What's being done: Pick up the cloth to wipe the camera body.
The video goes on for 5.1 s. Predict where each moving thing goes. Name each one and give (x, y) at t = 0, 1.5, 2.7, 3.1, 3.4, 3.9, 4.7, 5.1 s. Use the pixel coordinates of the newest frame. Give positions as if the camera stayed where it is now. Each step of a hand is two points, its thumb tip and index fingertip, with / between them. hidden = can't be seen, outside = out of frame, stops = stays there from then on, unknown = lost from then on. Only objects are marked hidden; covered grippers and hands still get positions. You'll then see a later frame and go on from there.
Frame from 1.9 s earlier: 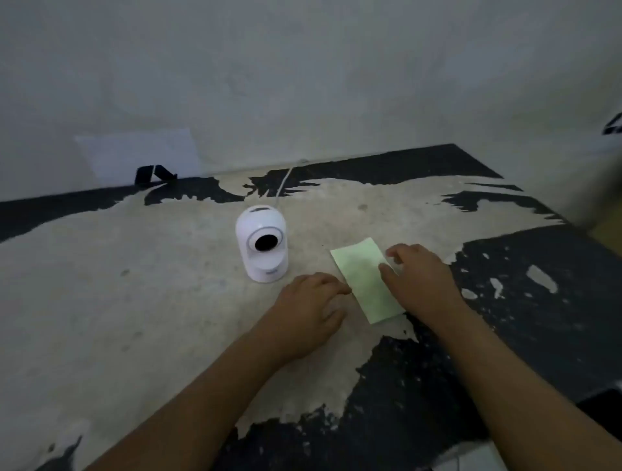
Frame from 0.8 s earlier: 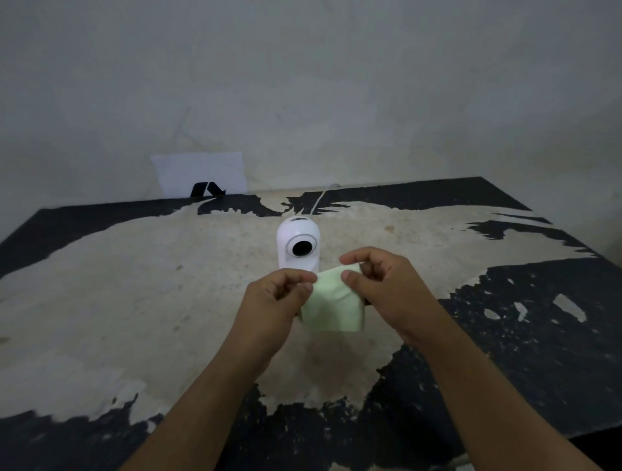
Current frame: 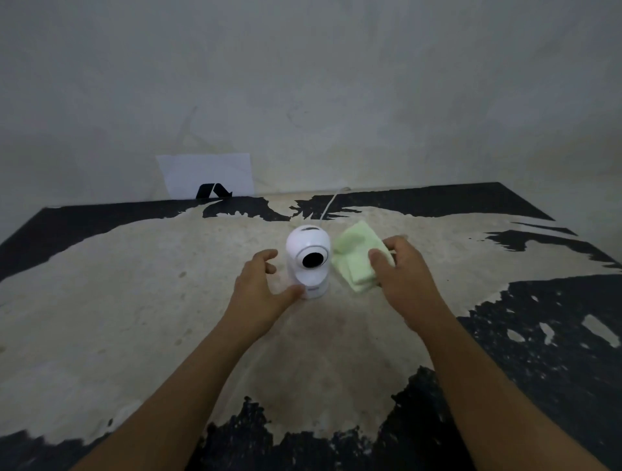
light green cloth: (358, 255) (332, 267) (301, 293) (255, 276) (281, 263) (288, 254) (289, 258) (291, 276)
left hand: (308, 290)/(281, 251) (315, 291)/(293, 244) (296, 296)/(291, 291) (237, 264)/(240, 267) (283, 262)/(292, 256) (298, 267)/(290, 237) (293, 269)/(289, 239) (298, 280)/(292, 257)
right hand: (373, 249)/(372, 252) (319, 274)/(325, 245) (311, 280)/(299, 278) (323, 253)/(326, 232) (319, 253)/(321, 235) stops

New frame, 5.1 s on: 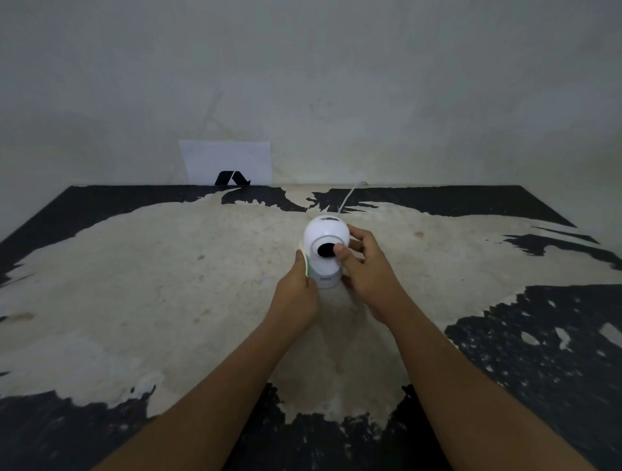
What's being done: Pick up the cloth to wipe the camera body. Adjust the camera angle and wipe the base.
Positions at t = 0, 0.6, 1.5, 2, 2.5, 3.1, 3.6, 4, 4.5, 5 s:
light green cloth: (307, 265) (329, 259) (307, 222) (316, 217) hidden hidden (345, 269) (320, 276) (327, 276) (336, 279)
white security camera: (327, 252) (334, 229) (316, 244) (316, 249) (320, 250) (322, 249) stops
left hand: (315, 269)/(309, 247) (317, 245)/(328, 225) (336, 275)/(305, 237) (327, 265)/(309, 240) (335, 271)/(307, 236) (334, 277)/(307, 237) (298, 265)/(291, 235) (309, 268)/(306, 262) (323, 261)/(306, 244) (334, 259)/(311, 240)
right hand: (334, 244)/(341, 228) (333, 268)/(334, 264) (299, 237)/(302, 218) (297, 253)/(308, 221) (310, 229)/(331, 211) (314, 228)/(331, 224) (353, 266)/(337, 266) (337, 245)/(335, 247) (330, 222)/(327, 214) (331, 221)/(328, 213)

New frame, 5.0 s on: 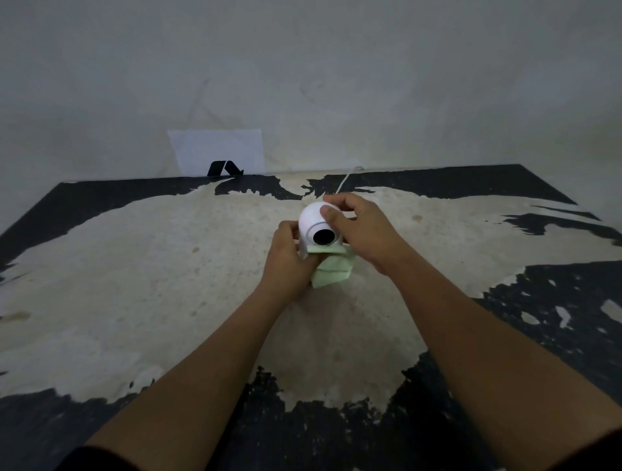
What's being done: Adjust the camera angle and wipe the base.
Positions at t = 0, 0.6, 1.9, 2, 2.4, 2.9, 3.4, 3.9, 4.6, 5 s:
light green cloth: (332, 266) (342, 270) (341, 253) (338, 245) (329, 269) (323, 275) (320, 276) (292, 274) (301, 277) (333, 268)
left hand: (330, 246)/(305, 228) (342, 254)/(306, 231) (340, 238)/(302, 223) (340, 239)/(303, 225) (328, 258)/(304, 227) (309, 268)/(309, 266) (305, 209)/(315, 202) stops
right hand: (324, 208)/(322, 199) (325, 207)/(321, 198) (326, 205)/(321, 199) (328, 204)/(322, 198) (320, 250)/(339, 203) (327, 272)/(336, 265) (322, 267)/(339, 232) (300, 267)/(339, 237) (306, 271)/(332, 246) (342, 252)/(340, 242)

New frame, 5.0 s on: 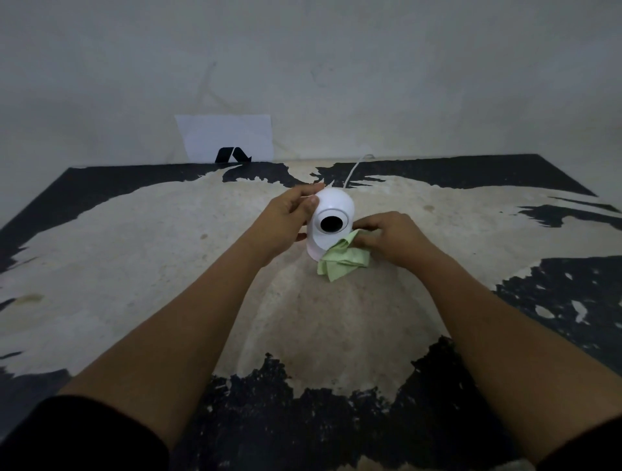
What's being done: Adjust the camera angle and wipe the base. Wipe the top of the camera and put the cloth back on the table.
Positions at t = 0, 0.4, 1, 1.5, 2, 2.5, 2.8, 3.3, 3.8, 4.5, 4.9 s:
light green cloth: (342, 257) (304, 266) (332, 267) (336, 248) (329, 227) (344, 237) (320, 239) (331, 238) (331, 236) (318, 239) (354, 244)
white security camera: (330, 223) (332, 224) (331, 224) (331, 210) (329, 204) (328, 210) (333, 218) (330, 212) (329, 205) (331, 222) (331, 215)
left hand: (314, 197)/(324, 188) (315, 198)/(323, 189) (314, 199)/(323, 188) (332, 245)/(321, 222) (313, 216)/(305, 214) (346, 227)/(317, 199) (319, 229)/(314, 203) (333, 227)/(314, 202) (331, 226)/(314, 200) (309, 226)/(310, 197) (344, 225)/(316, 198)
right hand: (352, 241)/(349, 230) (309, 252)/(346, 217) (340, 252)/(349, 247) (340, 232)/(337, 234) (345, 190)/(337, 188) (334, 186)/(338, 194) (335, 185)/(336, 192) (339, 185)/(330, 186) stops

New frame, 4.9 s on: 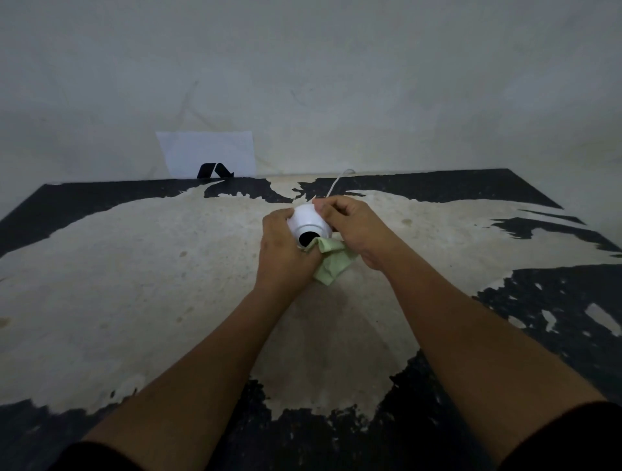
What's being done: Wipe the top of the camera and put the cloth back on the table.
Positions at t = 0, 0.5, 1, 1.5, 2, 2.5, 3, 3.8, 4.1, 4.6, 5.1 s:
light green cloth: (332, 259) (307, 262) (317, 207) (306, 209) (300, 206) (303, 204) (297, 225) (287, 266) (308, 265) (330, 245) (344, 262)
white security camera: (309, 231) (309, 232) (308, 246) (308, 246) (310, 240) (305, 240) (306, 241) (310, 235) stops
left hand: (322, 240)/(295, 215) (292, 249)/(288, 235) (304, 177)/(307, 189) (295, 213)/(283, 199) (297, 211)/(290, 194) (304, 214)/(301, 180) (287, 202)/(305, 231) (269, 246)/(286, 255) (290, 229)/(314, 238) (336, 268)/(338, 249) (331, 237)/(343, 248)
right hand: (317, 202)/(310, 205) (319, 202)/(310, 204) (323, 202)/(327, 203) (316, 214)/(298, 205) (329, 183)/(296, 215) (316, 163)/(292, 191) (317, 200)/(329, 204) (322, 220)/(327, 213) (305, 275)/(306, 254) (357, 237)/(328, 240) (360, 259)/(352, 252)

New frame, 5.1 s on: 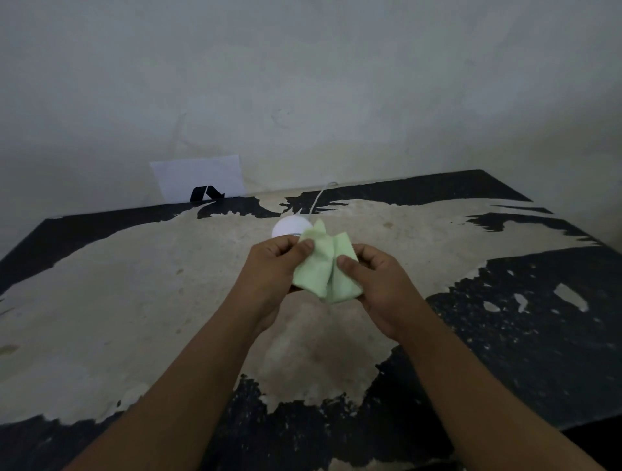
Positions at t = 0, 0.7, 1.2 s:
light green cloth: (327, 264) (379, 290) (358, 287)
left hand: (309, 240)/(320, 249) (355, 305)/(355, 323) (273, 294)/(269, 288)
right hand: (337, 258)/(331, 253) (384, 258)/(383, 262) (349, 257)/(348, 241)

